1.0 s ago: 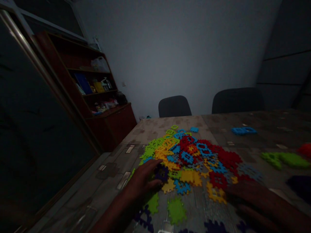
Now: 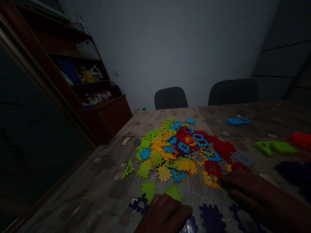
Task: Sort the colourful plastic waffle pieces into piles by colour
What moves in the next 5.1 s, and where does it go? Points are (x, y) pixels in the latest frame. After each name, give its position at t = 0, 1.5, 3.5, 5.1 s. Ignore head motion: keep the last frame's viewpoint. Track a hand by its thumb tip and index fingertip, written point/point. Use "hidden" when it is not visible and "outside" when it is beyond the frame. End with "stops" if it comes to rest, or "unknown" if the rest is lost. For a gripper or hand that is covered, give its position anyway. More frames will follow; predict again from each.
left hand: outside/(192, 212) (150, 163)/(155, 161) outside/(192, 207) unknown

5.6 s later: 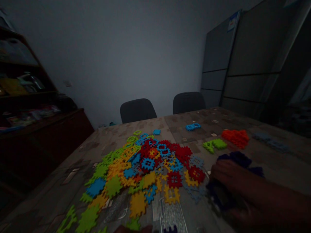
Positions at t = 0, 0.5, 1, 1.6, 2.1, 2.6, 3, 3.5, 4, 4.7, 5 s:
dark purple waffle piece: hidden (185, 179) (211, 159) (226, 158) (230, 158) (226, 161) stops
dark purple open-frame waffle piece: (221, 194) (232, 172) (240, 157) (239, 155) (240, 156) (239, 157) hidden hidden hidden hidden hidden

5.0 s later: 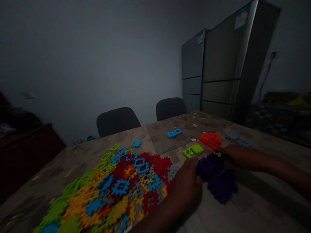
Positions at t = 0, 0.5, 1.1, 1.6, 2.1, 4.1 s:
left hand: (197, 182)/(199, 158) (182, 188)/(183, 165) (179, 195)/(180, 172) (174, 196)/(176, 174) (169, 197)/(172, 176) outside/(63, 218)
right hand: (220, 160)/(214, 161) (222, 159)/(216, 160) (218, 173)/(195, 157) (220, 174)/(195, 161) (217, 173)/(194, 158) unknown

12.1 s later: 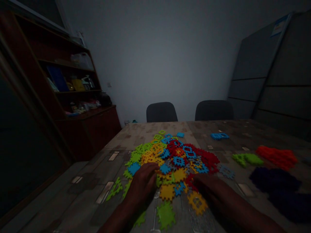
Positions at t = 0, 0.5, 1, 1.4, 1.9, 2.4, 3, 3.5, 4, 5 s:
blue open-centre waffle piece: (179, 189) (179, 189) (179, 189) (179, 189) (179, 189) (179, 193) outside (197, 220) (200, 223) (206, 230)
blue solid square waffle piece: (165, 168) (165, 168) (165, 168) (165, 168) (163, 175) (163, 177) hidden hidden outside outside
yellow solid square waffle piece: (179, 175) (175, 177) (194, 202) (192, 204) hidden hidden (200, 193) stops
left hand: (154, 172)/(160, 169) (153, 173)/(158, 166) (154, 174)/(159, 166) (159, 181)/(165, 172) (159, 182)/(163, 172) (161, 183)/(164, 174) (162, 174)/(164, 171) (186, 223)/(190, 216) outside outside/(189, 229)
right hand: (200, 186)/(191, 179) (182, 180)/(175, 180) (196, 190)/(189, 185) (196, 200)/(185, 188) (188, 209)/(177, 187) (185, 203)/(175, 191) outside/(182, 230) (199, 220)/(188, 217) unknown

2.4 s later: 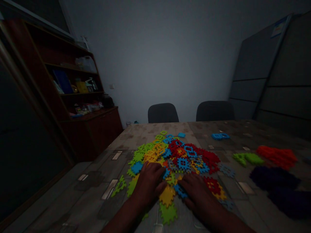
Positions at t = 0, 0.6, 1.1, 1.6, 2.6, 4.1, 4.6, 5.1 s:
blue open-centre waffle piece: (180, 190) (196, 228) (198, 216) (201, 218) (207, 224) outside (213, 223) (213, 223)
blue solid square waffle piece: (166, 173) hidden hidden outside (192, 231) (192, 226) (192, 227) (189, 224)
left hand: (163, 181)/(166, 172) (164, 172)/(166, 169) (188, 216)/(192, 210) (194, 226)/(192, 227) outside/(191, 224) (190, 227)/(190, 218) (187, 223)/(188, 219) (175, 192)/(180, 191)
right hand: (187, 201)/(176, 189) (200, 232)/(184, 225) (200, 216)/(190, 213) unknown

